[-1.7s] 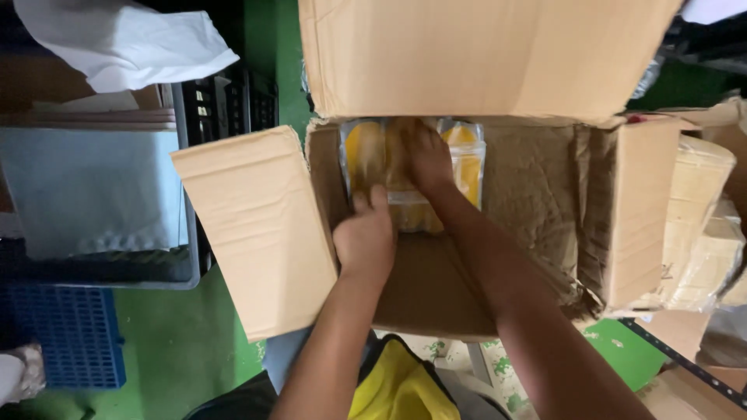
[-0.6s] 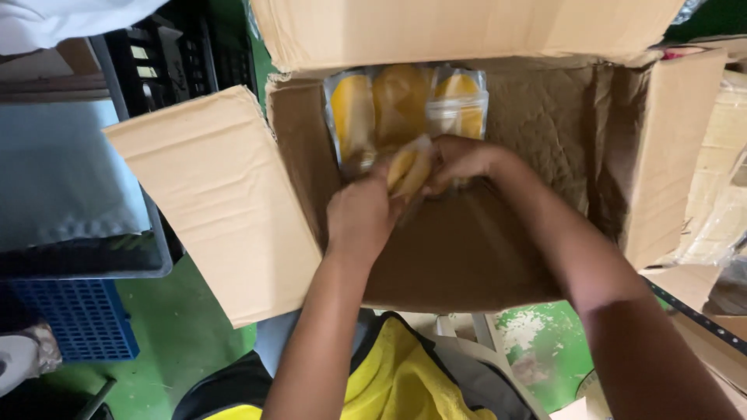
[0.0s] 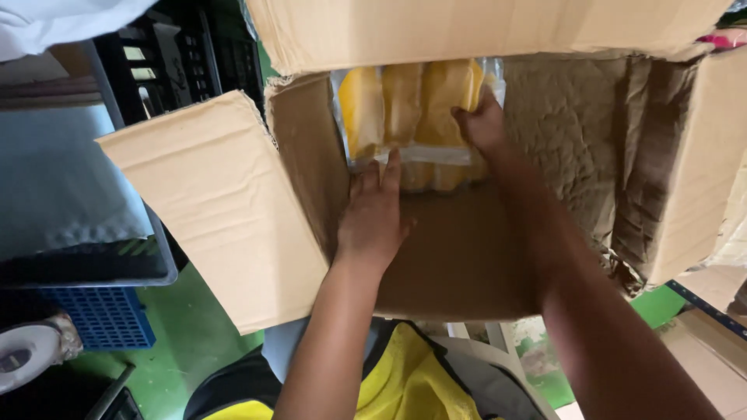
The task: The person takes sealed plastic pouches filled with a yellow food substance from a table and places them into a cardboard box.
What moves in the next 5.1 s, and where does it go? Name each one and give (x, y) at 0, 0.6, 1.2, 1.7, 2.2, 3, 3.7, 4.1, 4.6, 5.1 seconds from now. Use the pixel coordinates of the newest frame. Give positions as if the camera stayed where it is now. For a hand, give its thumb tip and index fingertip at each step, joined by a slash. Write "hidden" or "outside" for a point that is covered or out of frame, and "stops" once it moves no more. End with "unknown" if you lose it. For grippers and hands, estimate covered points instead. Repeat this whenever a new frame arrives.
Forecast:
clear pouch of yellow powder: hidden hidden hidden hidden hidden hidden outside outside (468, 350) (484, 168)
left hand: (412, 226)/(393, 155) (413, 240)/(407, 169) (417, 246)/(411, 191) unknown
right hand: (448, 109)/(464, 90) (444, 136)/(432, 86) (402, 218)/(403, 118) unknown

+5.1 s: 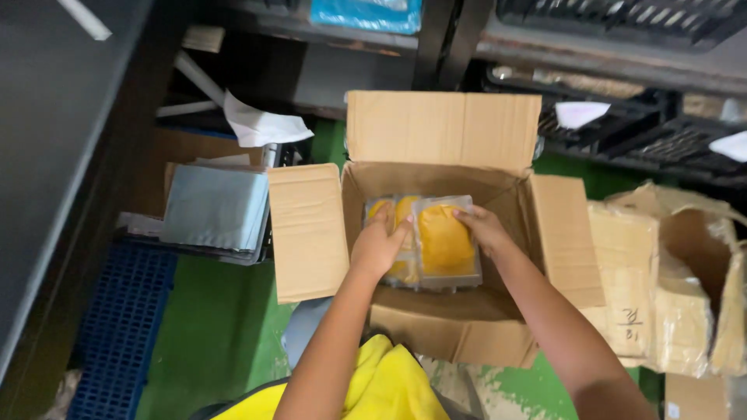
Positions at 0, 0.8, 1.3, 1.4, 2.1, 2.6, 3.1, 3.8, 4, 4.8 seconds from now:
clear pouch of yellow powder: (446, 241) (456, 241) (464, 238) (463, 235) (458, 233) (458, 233) hidden hidden hidden hidden
left hand: (411, 215)/(388, 208) (421, 268)/(411, 268) (423, 269)/(410, 268) (419, 272)/(407, 268) (370, 244)/(363, 223) (81, 242)/(37, 189) outside outside outside unknown
right hand: (447, 211)/(457, 206) (443, 226)/(463, 210) (438, 232)/(466, 214) (438, 235)/(464, 214) (377, 202)/(396, 176) (121, 193)/(107, 88) outside outside outside outside

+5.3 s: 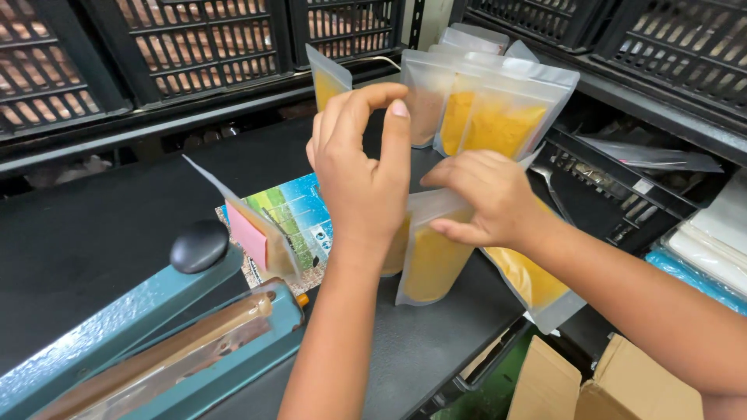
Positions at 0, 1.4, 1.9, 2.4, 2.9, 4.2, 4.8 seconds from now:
clear pouch of yellow powder: (535, 274) (528, 263) (526, 259) (465, 162) (483, 150) (510, 139) (572, 206)
clear pouch of yellow powder: (434, 251) (466, 253) (471, 259) (460, 254) stops
clear pouch of yellow powder: (397, 239) (378, 195) (385, 214) (378, 198) (430, 239) stops
left hand: (396, 111)/(404, 99) (496, 223)/(483, 176) (503, 225)/(494, 175) (488, 208)/(473, 176) (493, 178)/(470, 161) (490, 169)/(455, 167) (496, 143)/(479, 145)
right hand: (433, 226)/(428, 183) (526, 235)/(536, 222) (529, 240)/(532, 222) (438, 142)/(433, 118) (509, 159)/(511, 134) (560, 178)/(573, 162) (596, 222)/(599, 186)

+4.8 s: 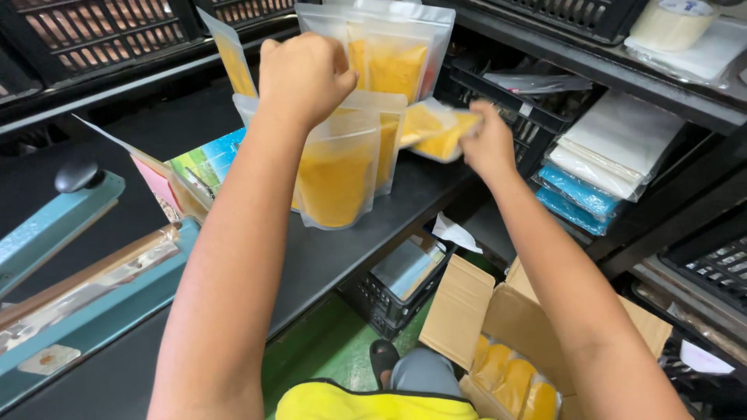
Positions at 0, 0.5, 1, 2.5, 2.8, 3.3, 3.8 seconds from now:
clear pouch of yellow powder: (438, 126) (481, 144) (587, 254) (537, 418) (534, 404) (553, 397) (561, 387)
left hand: (348, 74)/(338, 79) (432, 104)/(428, 78) (550, 284)/(529, 229) (523, 396)/(506, 388) (523, 393)/(509, 389) (520, 393)/(506, 387) (518, 398)/(509, 387)
right hand: (469, 140)/(469, 108) (507, 103)/(490, 65) (602, 201)/(615, 152) outside outside/(554, 405) (531, 410)/(550, 412) (518, 387)/(539, 382)

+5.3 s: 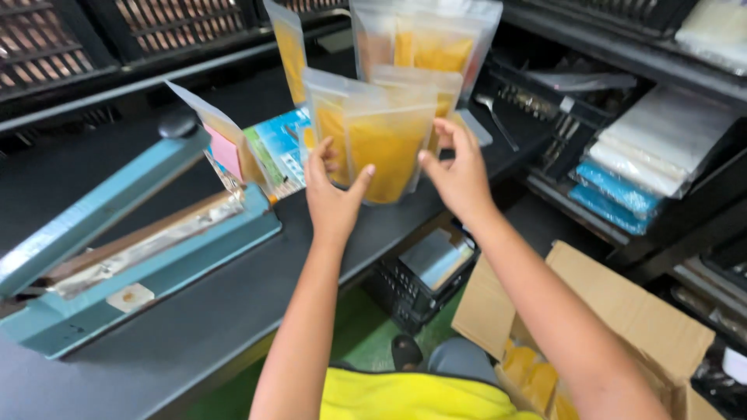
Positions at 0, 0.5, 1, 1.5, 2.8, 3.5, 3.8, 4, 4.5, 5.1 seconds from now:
clear pouch of yellow powder: (385, 146) (373, 162) (378, 185) (500, 247) (556, 368) outside outside (539, 399) (538, 415) (538, 415)
clear pouch of yellow powder: (329, 123) (326, 121) (327, 179) (477, 228) (537, 339) (520, 362) (514, 365) (507, 357) (501, 389) (515, 388)
left hand: (369, 169)/(330, 139) (331, 162)/(293, 143) (340, 174)/(330, 171) (467, 235)/(462, 222) (533, 355)/(529, 330) (518, 375)/(508, 363) (515, 377)/(503, 366) (514, 373)/(500, 362) (503, 370)/(484, 342) (514, 357)/(496, 326)
right hand: (422, 155)/(437, 122) (379, 208)/(389, 173) (382, 227)/(388, 200) (474, 286)/(482, 264) (553, 401)/(557, 396) outside outside (530, 393)/(527, 406) (503, 409)/(507, 419) (490, 413)/(490, 418)

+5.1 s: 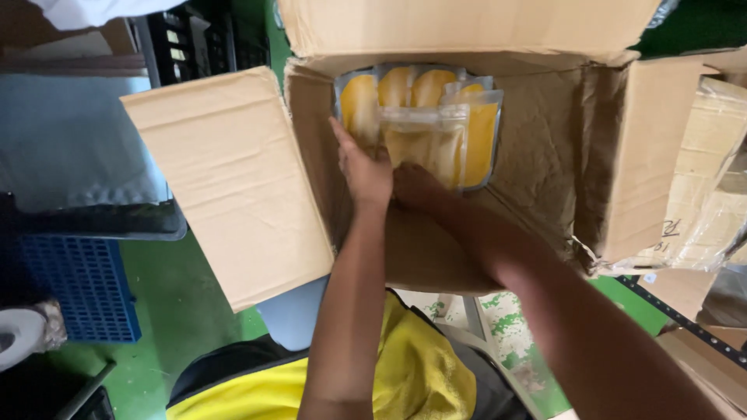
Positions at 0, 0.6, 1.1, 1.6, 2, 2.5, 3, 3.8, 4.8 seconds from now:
left hand: (379, 146)/(330, 118) (400, 153)/(385, 131) (406, 159)/(393, 131) unknown
right hand: (397, 190)/(401, 190) (396, 184)/(401, 182) (392, 184)/(388, 184) outside unknown

